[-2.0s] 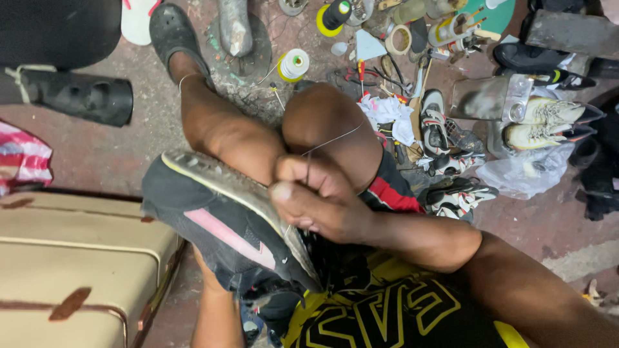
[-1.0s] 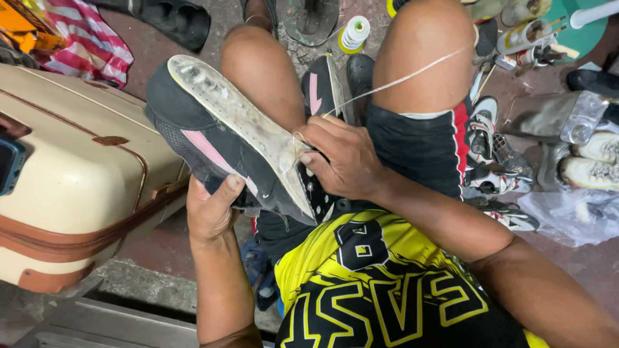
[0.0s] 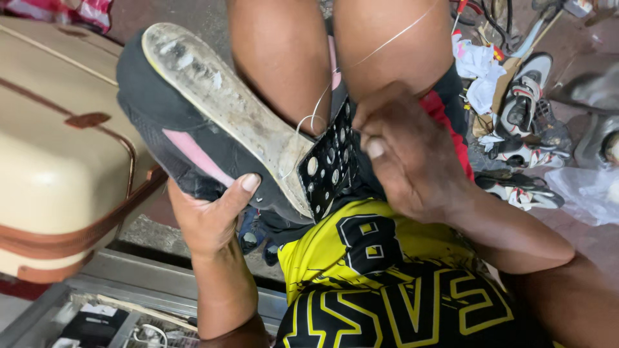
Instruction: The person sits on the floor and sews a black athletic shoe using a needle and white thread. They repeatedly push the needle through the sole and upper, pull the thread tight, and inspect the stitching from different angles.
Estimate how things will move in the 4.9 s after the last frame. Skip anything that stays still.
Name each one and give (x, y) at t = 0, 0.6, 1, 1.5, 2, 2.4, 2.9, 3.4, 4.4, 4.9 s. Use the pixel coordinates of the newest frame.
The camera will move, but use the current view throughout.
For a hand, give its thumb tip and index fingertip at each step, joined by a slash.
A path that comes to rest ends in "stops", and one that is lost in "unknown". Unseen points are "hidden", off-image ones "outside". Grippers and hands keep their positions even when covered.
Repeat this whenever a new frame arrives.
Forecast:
black athletic shoe with pink swoosh: (218, 126) (219, 118) (222, 122) (222, 126) (220, 121) (230, 126) (227, 126) (223, 123) (228, 126) (238, 113)
left hand: (251, 179)/(217, 133) (264, 172)/(229, 129) (272, 180)/(254, 147) (279, 172)/(265, 158) (283, 164)/(271, 159) (300, 167)/(283, 161) (296, 159)/(279, 161) (290, 161)/(273, 161) (288, 161)/(270, 159) (298, 179)/(275, 161)
right hand: (368, 144)/(362, 139) (335, 168)/(310, 154) (350, 176)/(310, 150) (340, 179)/(315, 158) (328, 170)/(315, 148) (343, 168)/(335, 153) (328, 151)/(325, 148) (327, 163)/(324, 147) (313, 156)/(297, 145) (329, 149)/(328, 141)

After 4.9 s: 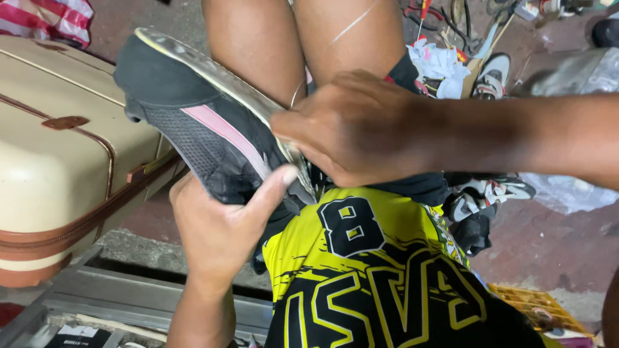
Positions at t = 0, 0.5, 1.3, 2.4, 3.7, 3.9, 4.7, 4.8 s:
black athletic shoe with pink swoosh: (208, 121) (199, 108) (213, 111) (212, 112) (213, 103) (219, 99) stops
white thread: (350, 27) (350, 27) (349, 17) (350, 16) (306, 133) (302, 142) (256, 157) (254, 160)
left hand: (273, 180)/(248, 165) (187, 145)/(173, 126) (185, 140)/(185, 139) (247, 168)/(221, 115) (148, 153)/(142, 137) (202, 181)/(177, 168) (184, 208)/(172, 183) (178, 211)/(168, 185)
right hand: (299, 148)/(297, 140) (313, 156)/(289, 138) (321, 159)/(299, 141) (323, 158)/(305, 142) (338, 127)/(374, 114) (333, 146)/(370, 131) (314, 106)/(308, 96) (312, 102)/(308, 91)

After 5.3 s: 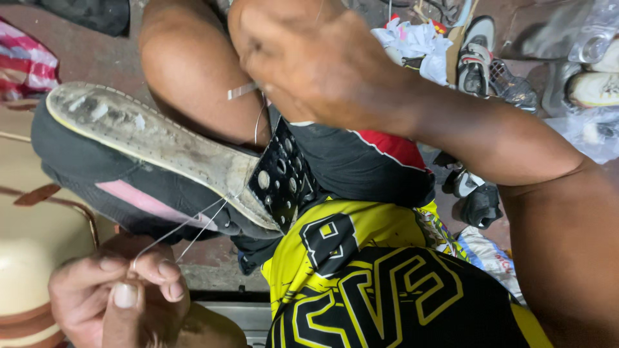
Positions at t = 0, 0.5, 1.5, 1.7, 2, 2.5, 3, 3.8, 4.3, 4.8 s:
black athletic shoe with pink swoosh: (160, 162) (160, 162) (129, 167) (136, 169) (133, 170) (141, 160) (170, 160) (172, 154) (171, 153) (171, 160)
stitching awl needle with wooden handle: (247, 90) hidden hidden hidden hidden hidden (327, 161) (301, 175) (288, 178) (269, 164)
white thread: (189, 224) (221, 199) (251, 227) (252, 232) (251, 154) (259, 160) (261, 168) (264, 160) (266, 186) (237, 201)
left hand: (124, 284)/(112, 263) (119, 292)/(103, 275) (304, 242)/(184, 183) (307, 245)/(176, 188) (306, 249)/(166, 183) (314, 236)/(166, 157) (159, 186)/(151, 164) (186, 197)/(178, 170) (169, 183)/(145, 131) (190, 185)/(176, 134)
right hand: (268, 81)/(262, 65) (444, 16)/outside (246, 239)/(232, 207) (243, 208)/(246, 194) (408, 33)/(412, 17) (324, 181)/(295, 157) (320, 187)/(292, 136) (287, 224)/(246, 128) (276, 201)/(282, 180) (247, 143)/(259, 159)

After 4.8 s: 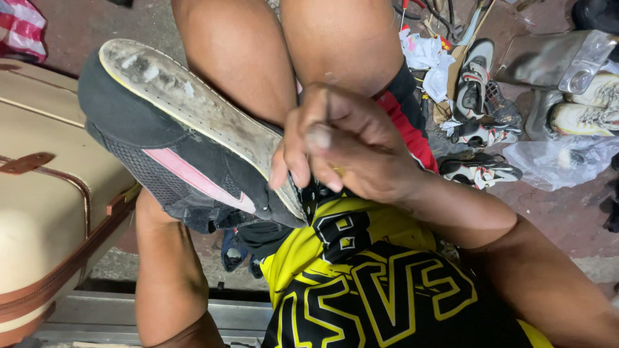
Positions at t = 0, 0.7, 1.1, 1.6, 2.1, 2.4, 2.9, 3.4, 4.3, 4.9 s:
black athletic shoe with pink swoosh: (192, 140) (194, 134) (187, 129) (189, 126) (190, 131) (191, 125) (184, 137) (197, 133) (192, 110) (191, 109)
stitching awl needle with wooden handle: (331, 155) (242, 56) (291, 81) (309, 150) (297, 141) (323, 130) (337, 126) (356, 119) (243, 19) (374, 91)
white thread: (293, 189) (314, 33) (315, 34) (319, 85) (306, 83) (314, 65) (288, 62) (302, 136) outside (299, 125)
left hand: (208, 168)/(197, 114) (214, 117)/(211, 82) (214, 111)/(216, 82) (215, 115)/(223, 93) (200, 106)/(216, 93) (168, 107)/(190, 96) (264, 222)/(159, 161) (268, 173)/(162, 147) (279, 164)/(202, 127) (172, 136)/(172, 148)
right hand: (314, 130)/(319, 149) (201, 75)/(235, 106) (251, 101)/(278, 124) (270, 173)/(282, 163) (268, 171)/(267, 160) (288, 145)/(296, 146) (286, 168)/(279, 134) (324, 131)/(334, 135) (193, 22)/(220, 53) (358, 62)/(365, 91)

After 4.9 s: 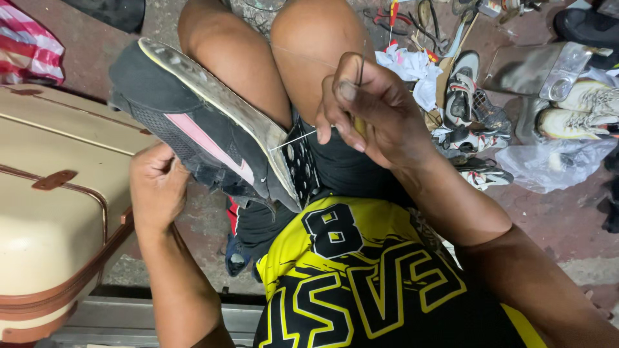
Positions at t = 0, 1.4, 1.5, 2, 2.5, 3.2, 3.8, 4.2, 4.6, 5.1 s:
black athletic shoe with pink swoosh: (205, 128) (208, 133) (210, 131) (214, 136) (186, 167) (209, 150) (205, 130) (203, 131) (206, 140) (211, 147)
stitching awl needle with wooden handle: (359, 111) (331, 102) (338, 90) (300, 106) (289, 171) (338, 137) (278, 151) (276, 152) hidden hidden
white thread: (300, 138) (305, 145) (309, 138) (282, 160) (273, 143) (293, 106) (293, 106) (293, 106) (293, 106) hidden
left hand: (189, 152)/(189, 162) (190, 138)/(194, 115) (220, 155)/(218, 130) (240, 177)/(223, 136) (223, 198)/(210, 167) (215, 168)/(199, 146) (225, 163)/(213, 150) (224, 171)/(210, 149) (195, 170)/(199, 150) (231, 203)/(227, 164)
right hand: (344, 89)/(351, 111) (327, 117)/(329, 133) (332, 102)/(329, 118) (281, 126)/(295, 140) (257, 190)/(248, 160) (353, 143)/(341, 138) (296, 158)/(272, 142) (296, 160)/(269, 143) (297, 160)/(273, 149) (295, 149)/(272, 137)

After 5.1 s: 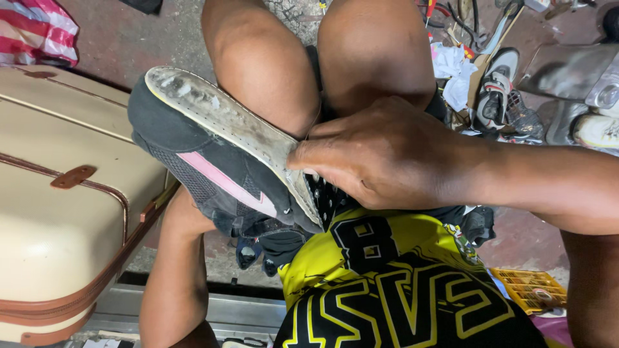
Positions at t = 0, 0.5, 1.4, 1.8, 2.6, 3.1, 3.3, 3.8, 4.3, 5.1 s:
black athletic shoe with pink swoosh: (222, 155) (222, 152) (230, 152) (230, 149) (223, 142) (214, 139) (233, 134) (274, 100) stops
matching black athletic shoe: (307, 91) (307, 91) (307, 91) (307, 91) (307, 91) (307, 91) (307, 91) (449, 134) (506, 134) (441, 107)
stitching awl needle with wooden handle: hidden hidden hidden hidden hidden (319, 163) (343, 156) hidden hidden hidden
white thread: hidden hidden hidden hidden hidden hidden hidden (284, 215) (360, 175) (280, 177)
left hand: (242, 210)/(239, 169) (242, 206)/(246, 177) (254, 202)/(258, 177) (252, 200)/(255, 174) (250, 193)/(248, 165) (132, 158)/(143, 162) (193, 175)/(187, 162) (420, 262)/(408, 251) (449, 248)/(449, 247) (528, 99)/(574, 16)
right hand: (317, 179)/(292, 166) (322, 179)/(289, 169) (307, 182)/(300, 172) (294, 173)/(292, 165) (272, 169)/(284, 159) (300, 176)/(287, 167) (329, 176)/(311, 170) (469, 121)/(464, 107) (505, 114)/(508, 85) (463, 130)/(451, 111)

